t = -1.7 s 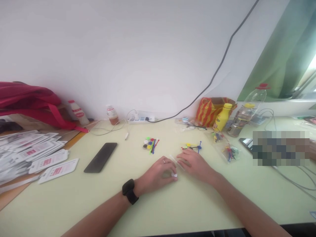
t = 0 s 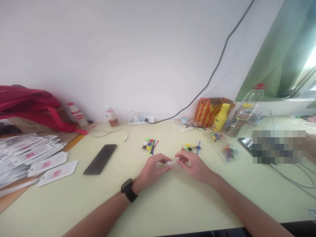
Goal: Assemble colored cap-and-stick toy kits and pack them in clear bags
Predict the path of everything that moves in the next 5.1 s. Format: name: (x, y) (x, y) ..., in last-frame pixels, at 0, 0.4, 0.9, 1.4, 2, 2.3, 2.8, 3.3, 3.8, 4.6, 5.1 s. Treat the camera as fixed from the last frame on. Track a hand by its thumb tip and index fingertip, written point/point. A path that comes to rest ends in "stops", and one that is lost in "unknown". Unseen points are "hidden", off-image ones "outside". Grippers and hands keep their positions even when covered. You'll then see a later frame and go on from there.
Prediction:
white round cap: (168, 163) (170, 162) (168, 158) (170, 161) (172, 163) (172, 159) (173, 162) (173, 164) (176, 153) (169, 161) (167, 160)
white plastic stick: (174, 161) (174, 163) (170, 160) (172, 161) (173, 165) (174, 164) (173, 164) (174, 166) (176, 155) (167, 165) (165, 162)
red cap-and-stick toy: (184, 157) (184, 157) (184, 157) (184, 157) (184, 157) (184, 157) (184, 157) (185, 156) (185, 155) (179, 165) (180, 165)
green cap-and-stick toy: (187, 149) (187, 149) (187, 149) (187, 149) (187, 149) (187, 149) (187, 149) (188, 152) (189, 154) (185, 169) (186, 168)
blue cap-and-stick toy: (198, 147) (198, 147) (198, 147) (198, 147) (198, 147) (198, 147) (198, 147) (198, 147) (192, 153) (183, 163) (184, 161)
yellow cap-and-stick toy: (187, 145) (187, 145) (187, 145) (187, 145) (187, 145) (187, 145) (187, 145) (187, 145) (188, 144) (182, 156) (181, 154)
black cap-and-stick toy: (190, 149) (190, 149) (190, 149) (190, 149) (190, 149) (190, 149) (190, 149) (190, 149) (185, 153) (176, 160) (174, 158)
left hand: (172, 167)/(172, 162) (172, 165)/(171, 163) (170, 162)/(169, 156) (169, 164)/(170, 160) (172, 164)/(172, 161) (172, 163)/(172, 159) (173, 165)/(171, 161) (171, 162)/(168, 150) (172, 172)/(174, 156) (168, 161)/(171, 160) (160, 167)/(170, 157)
right hand: (179, 161)/(176, 160) (179, 162)/(178, 165) (178, 163)/(178, 167) (180, 161)/(178, 165) (180, 158)/(177, 153) (180, 162)/(179, 144) (176, 164)/(179, 169) (177, 162)/(180, 164) (190, 148)/(187, 144) (180, 160)/(177, 160) (185, 156)/(179, 155)

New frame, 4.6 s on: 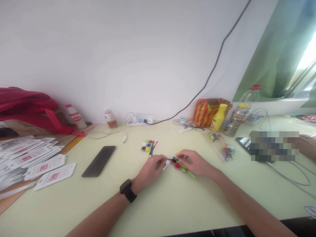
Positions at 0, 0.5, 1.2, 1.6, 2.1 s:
red cap-and-stick toy: (178, 165) (178, 165) (174, 170) (171, 172) (176, 173)
blue cap-and-stick toy: (182, 163) (183, 161) (177, 165) (175, 169) (174, 166)
yellow cap-and-stick toy: (181, 156) (180, 155) (177, 161) stops
black cap-and-stick toy: (175, 160) (173, 159) (172, 160) (169, 161) (168, 165)
left hand: (167, 161)/(170, 161) (159, 168)/(169, 158) (169, 165)/(173, 159) (174, 175)/(175, 157) (174, 172)/(175, 158)
right hand: (179, 160)/(176, 161) (184, 157)/(178, 155) (178, 175)/(173, 162) (182, 181)/(171, 159) (177, 173)/(174, 164)

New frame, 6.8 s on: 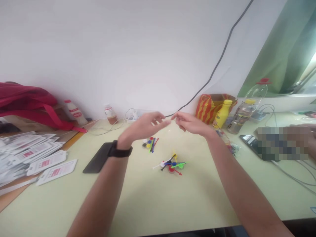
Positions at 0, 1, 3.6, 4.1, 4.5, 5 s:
clear plastic bag: (171, 126) (168, 126) (181, 127) (176, 126) (173, 126) (165, 129)
right hand: (179, 120)/(175, 121) (175, 129)/(178, 127) (185, 119)/(188, 119) (179, 120)/(183, 121) (182, 124)/(177, 125) (178, 133)/(164, 125)

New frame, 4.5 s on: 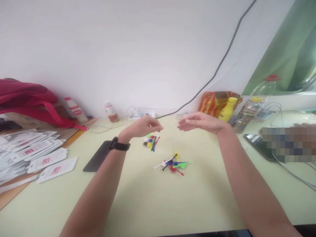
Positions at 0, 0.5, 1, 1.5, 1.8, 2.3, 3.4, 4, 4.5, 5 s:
yellow cap-and-stick toy: (177, 156) (177, 156) (177, 156) (177, 156) (177, 156) (177, 156) (180, 147) (185, 113) (172, 133) (157, 137)
clear plastic bag: (175, 124) (167, 127) (170, 134) (173, 133) (173, 130) (176, 128) (162, 125) (166, 130) (170, 132) (163, 127)
left hand: (164, 128)/(160, 133) (169, 129)/(170, 125) (176, 134)/(171, 136) (176, 132)/(176, 135) (179, 137)/(181, 117) (177, 139)/(184, 117) (160, 133)/(162, 119) (164, 134)/(171, 127) (169, 135)/(176, 127) (159, 130)/(166, 123)
right hand: (186, 122)/(179, 123) (181, 132)/(166, 124) (174, 138)/(160, 133) (169, 133)/(160, 134) (174, 119)/(164, 123) (180, 107)/(166, 124) (178, 143)/(177, 141) (191, 111)/(192, 108) (177, 122)/(176, 121) (177, 153)/(176, 151)

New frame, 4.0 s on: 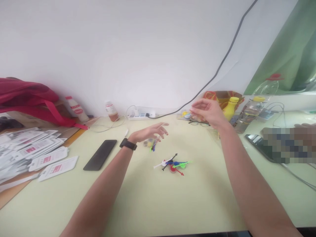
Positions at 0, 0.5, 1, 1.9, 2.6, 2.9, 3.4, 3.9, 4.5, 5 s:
white round cap: (163, 163) (163, 163) (163, 163) hidden (184, 113) (173, 124) (170, 131) (165, 135) (158, 133) hidden
white plastic stick: (161, 165) (161, 165) (161, 165) hidden (182, 114) (172, 125) (169, 132) (164, 135) (158, 133) hidden
yellow cap-and-stick toy: (185, 113) (171, 133) (156, 137) (151, 134) (157, 137) (162, 139) (163, 140) (161, 139) (155, 137) (160, 140)
black cap-and-stick toy: (170, 162) (170, 162) (170, 162) (170, 162) (170, 162) (170, 162) (170, 162) (170, 162) (174, 141) (177, 124)
clear plastic bag: (166, 130) (170, 132) (163, 127) (159, 126) (165, 129) (168, 131) (169, 133) (168, 131) (161, 129) (166, 132)
left hand: (164, 134)/(171, 127) (169, 135)/(176, 127) (159, 130)/(166, 123) (159, 127)/(164, 120) (164, 130)/(171, 122) (169, 132)/(177, 123) (171, 133)/(179, 125) (167, 131)/(175, 122) (160, 127)/(167, 119) (167, 132)/(175, 125)
right hand: (191, 111)/(192, 108) (177, 122)/(177, 121) (177, 153)/(176, 151) (161, 163)/(161, 163) (189, 110)/(189, 108) (179, 121)/(179, 121) (176, 126)/(178, 125) (181, 118)/(181, 122) (176, 139)/(177, 138) (181, 121)/(181, 118)

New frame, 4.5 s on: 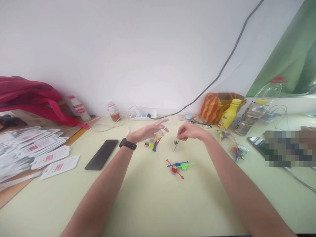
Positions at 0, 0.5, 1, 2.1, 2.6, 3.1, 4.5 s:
white plastic stick: (160, 133) hidden hidden hidden hidden (181, 136) (182, 136)
red cap-and-stick toy: (174, 170) (174, 170) (174, 170) (174, 170) (170, 156) (184, 117) hidden
yellow cap-and-stick toy: (157, 138) (162, 140) (165, 141) (155, 124) (166, 132) (177, 140) hidden
black cap-and-stick toy: (176, 142) (180, 125) (166, 137) (156, 125) (167, 134) (179, 142) hidden
clear plastic bag: (163, 129) (169, 133) (169, 134) (156, 116) (168, 127) (181, 138) (182, 136)
left hand: (163, 128)/(169, 120) (169, 133)/(177, 126) (171, 135)/(180, 125) (157, 118)/(155, 120) (174, 144)/(174, 140) (179, 146)/(179, 140) (176, 144)/(176, 142)
right hand: (178, 140)/(179, 139) (184, 121)/(184, 119) (176, 119)/(175, 126) (174, 142)/(175, 144) (171, 150)/(166, 151) (186, 113)/(186, 113) (177, 163)/(175, 161)

